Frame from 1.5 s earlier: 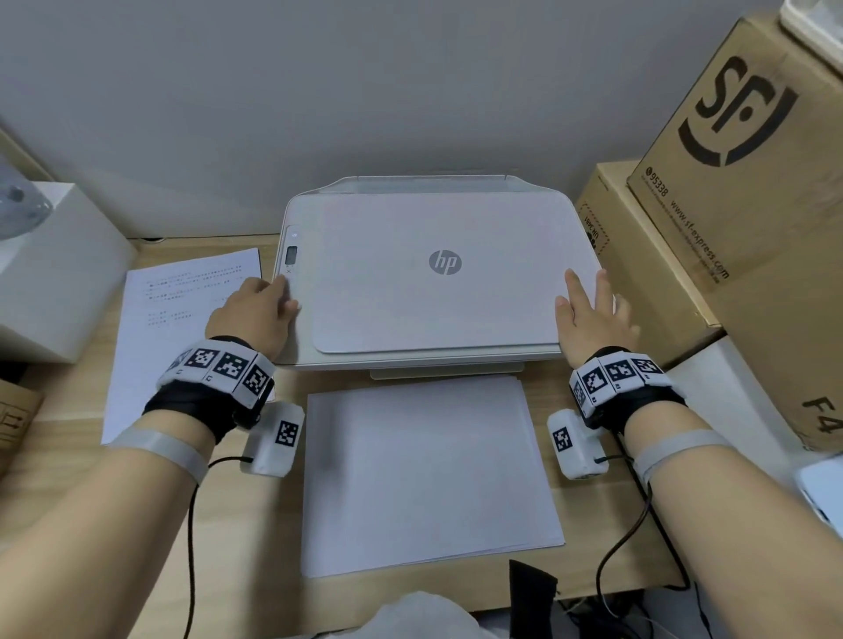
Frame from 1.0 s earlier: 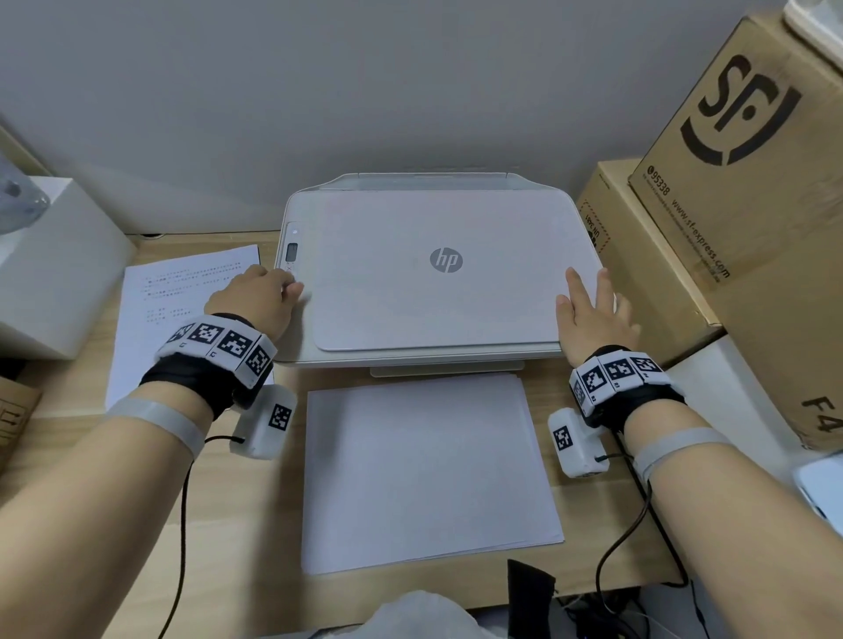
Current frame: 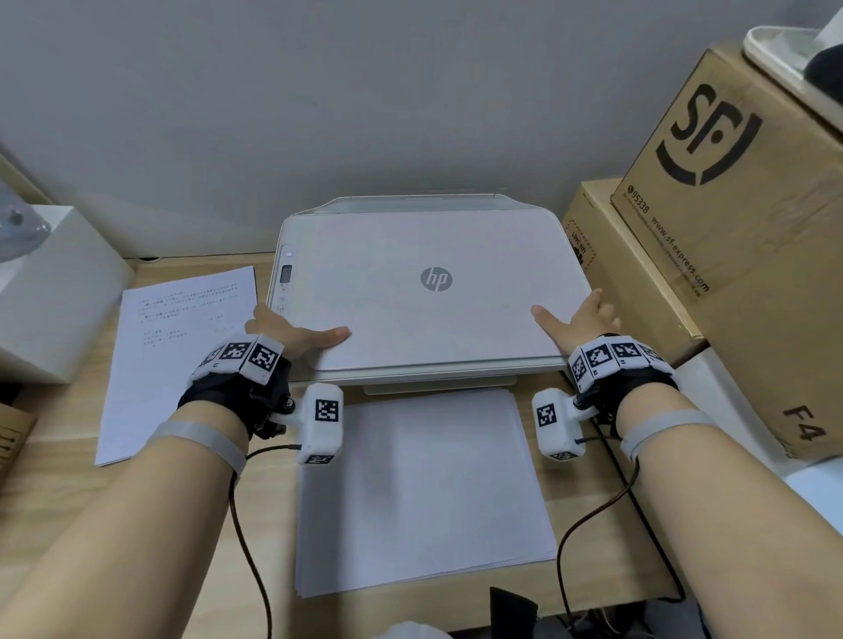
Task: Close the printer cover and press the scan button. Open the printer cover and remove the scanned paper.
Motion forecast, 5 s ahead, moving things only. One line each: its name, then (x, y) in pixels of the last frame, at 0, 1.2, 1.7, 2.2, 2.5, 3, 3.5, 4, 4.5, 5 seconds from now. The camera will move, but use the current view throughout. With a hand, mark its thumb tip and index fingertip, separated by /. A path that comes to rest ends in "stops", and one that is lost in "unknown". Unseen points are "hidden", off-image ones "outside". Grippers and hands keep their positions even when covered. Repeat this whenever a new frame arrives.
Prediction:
white HP printer lid: (436, 285) (436, 285) (436, 285) (436, 285) (436, 285) (436, 285) (436, 285) (436, 285) (436, 283) (443, 231)
left hand: (343, 330)/(259, 314) (341, 330)/(262, 316) (342, 329)/(262, 316) (341, 328)/(264, 315) (340, 329)/(263, 314) (340, 329)/(263, 313) (341, 329)/(261, 314) (340, 330)/(262, 313) (336, 318)/(304, 295) (276, 216)/(295, 235)
right hand: (534, 309)/(602, 291) (534, 309)/(601, 292) (533, 309)/(601, 292) (534, 309)/(600, 292) (535, 309)/(601, 292) (536, 309)/(597, 288) (534, 309)/(596, 287) (535, 307)/(591, 293) (558, 295)/(585, 291) (673, 214)/(611, 228)

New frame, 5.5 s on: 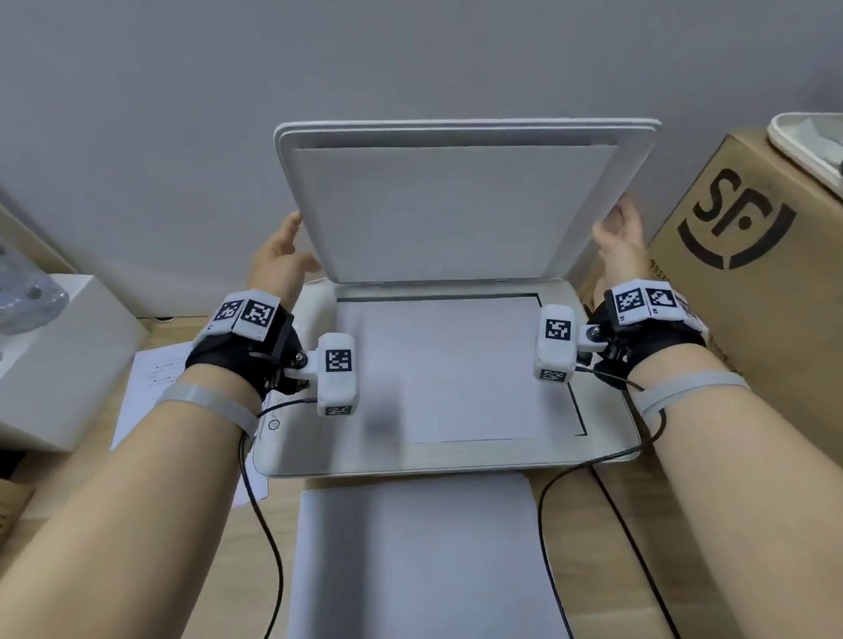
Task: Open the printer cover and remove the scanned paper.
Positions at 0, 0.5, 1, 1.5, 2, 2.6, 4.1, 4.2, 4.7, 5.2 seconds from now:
white HP printer lid: (458, 208) (451, 181) stops
blank white paper sheet: (445, 369) (445, 369) (445, 369) (445, 369) (443, 356) (456, 362) (422, 581) (423, 584) (432, 581) (432, 581)
left hand: (313, 271)/(311, 215) (350, 240)/(315, 192) (347, 321)/(316, 268) (366, 412)/(347, 357) (367, 412)/(349, 359) (334, 412)/(297, 381) (314, 630)/(293, 636) outside (272, 582)/(259, 597) (110, 517)/(73, 518)
right hand: (591, 231)/(616, 202) (553, 213)/(591, 181) (553, 307)/(568, 287) (533, 398)/(562, 359) (529, 380)/(547, 365) (577, 413)/(580, 378) (519, 589)/(523, 575) (519, 591)/(525, 577) (416, 525)/(411, 522) (230, 490)/(243, 451)

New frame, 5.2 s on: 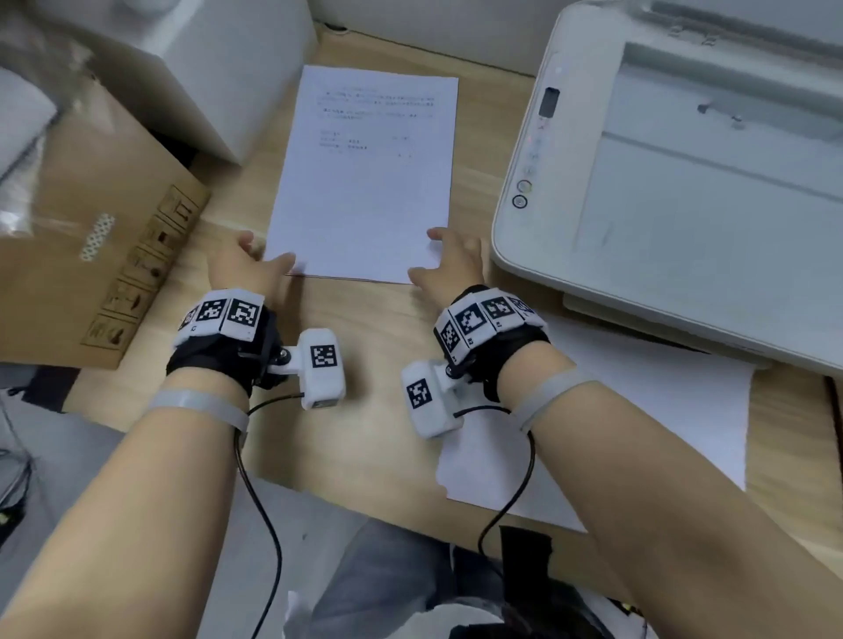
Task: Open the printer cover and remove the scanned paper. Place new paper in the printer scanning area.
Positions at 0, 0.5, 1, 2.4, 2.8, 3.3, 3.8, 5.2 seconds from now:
paper sheet with printed text: (369, 171) (365, 168) (354, 160) (759, 223) (757, 222) (761, 208) (766, 210) (768, 205)
left hand: (289, 250)/(252, 237) (288, 232)/(267, 236) (249, 193)/(256, 231) (615, 194)/(629, 151) (612, 210)/(610, 163) (617, 220)/(609, 164) (611, 243)/(611, 162) (604, 242)/(604, 175)
right hand: (417, 267)/(429, 230) (416, 267)/(433, 225) (373, 273)/(406, 213) outside outside outside outside outside

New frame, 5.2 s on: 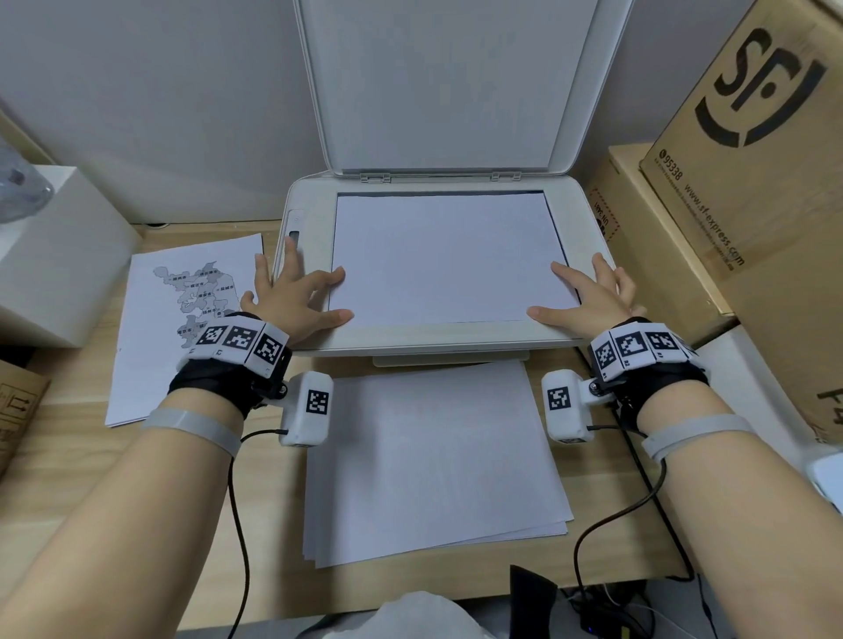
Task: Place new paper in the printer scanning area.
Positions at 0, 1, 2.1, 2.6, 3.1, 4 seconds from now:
left hand: (350, 312)/(341, 271) (352, 310)/(340, 261) (356, 312)/(353, 249) (352, 315)/(353, 251) (355, 314)/(352, 251) (353, 313)/(347, 248)
right hand: (527, 310)/(550, 265) (349, 318)/(360, 281) (490, 234)/(520, 224) (382, 193)/(376, 220) (382, 223)/(403, 241) (368, 266)/(377, 293)

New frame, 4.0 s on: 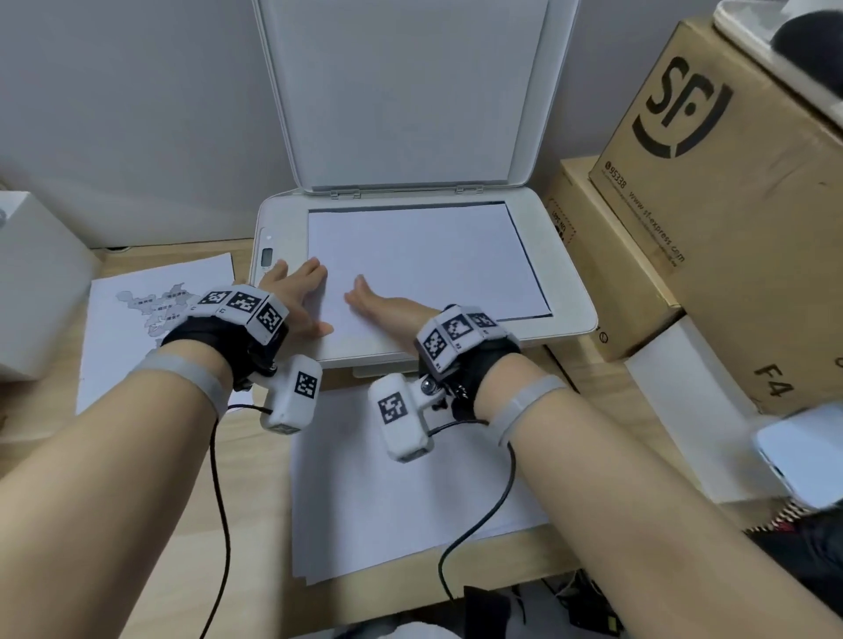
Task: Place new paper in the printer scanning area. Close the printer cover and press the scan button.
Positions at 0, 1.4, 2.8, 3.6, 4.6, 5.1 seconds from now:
white HP printer lid: (414, 82) (425, 73) (425, 251) (422, 262) stops
left hand: (333, 323)/(322, 261) (316, 41)/(259, 34) (330, 286)/(298, 300) (352, 324)/(309, 308) (225, 308)/(263, 268) (236, 298)/(263, 277)
right hand: (346, 277)/(354, 304) (516, 49)/(550, 61) (569, 281)/(588, 258) (553, 297)/(562, 278) (538, 285)/(550, 261) (536, 284)/(550, 260)

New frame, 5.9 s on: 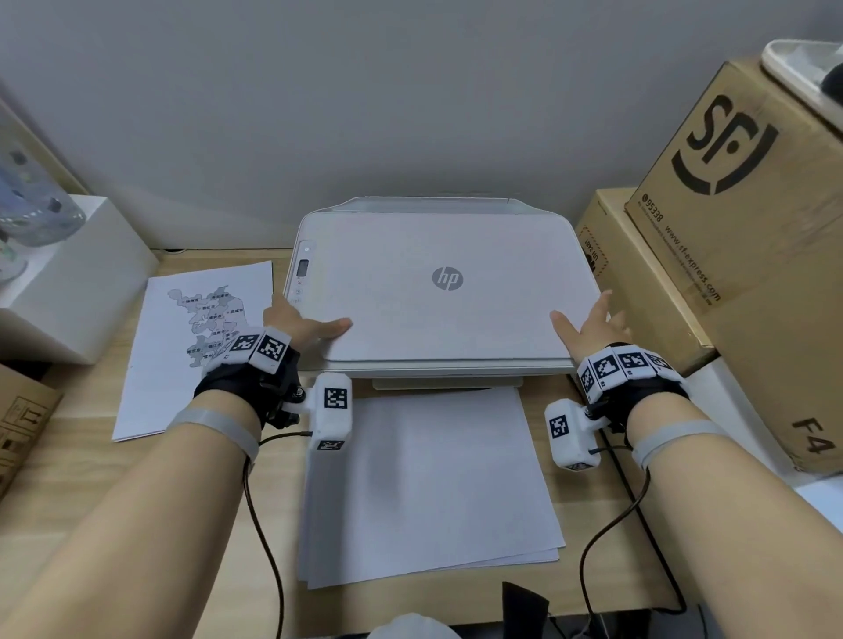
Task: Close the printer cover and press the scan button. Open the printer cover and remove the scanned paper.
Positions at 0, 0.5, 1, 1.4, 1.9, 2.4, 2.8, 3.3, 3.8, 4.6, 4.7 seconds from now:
left hand: (346, 321)/(284, 306) (342, 322)/(286, 304) (340, 321)/(286, 304) (340, 323)/(286, 305) (342, 324)/(286, 307) (341, 322)/(286, 305) (341, 322)/(286, 305) (340, 323)/(285, 305) (341, 322)/(284, 304) (340, 330)/(317, 298) (340, 330)/(317, 298)
right hand: (555, 315)/(608, 293) (553, 313)/(606, 295) (552, 313)/(604, 295) (552, 314)/(604, 296) (554, 315)/(605, 297) (553, 315)/(604, 296) (553, 314)/(604, 295) (554, 314)/(604, 296) (553, 314)/(604, 295) (558, 327)/(602, 311) (562, 329)/(603, 312)

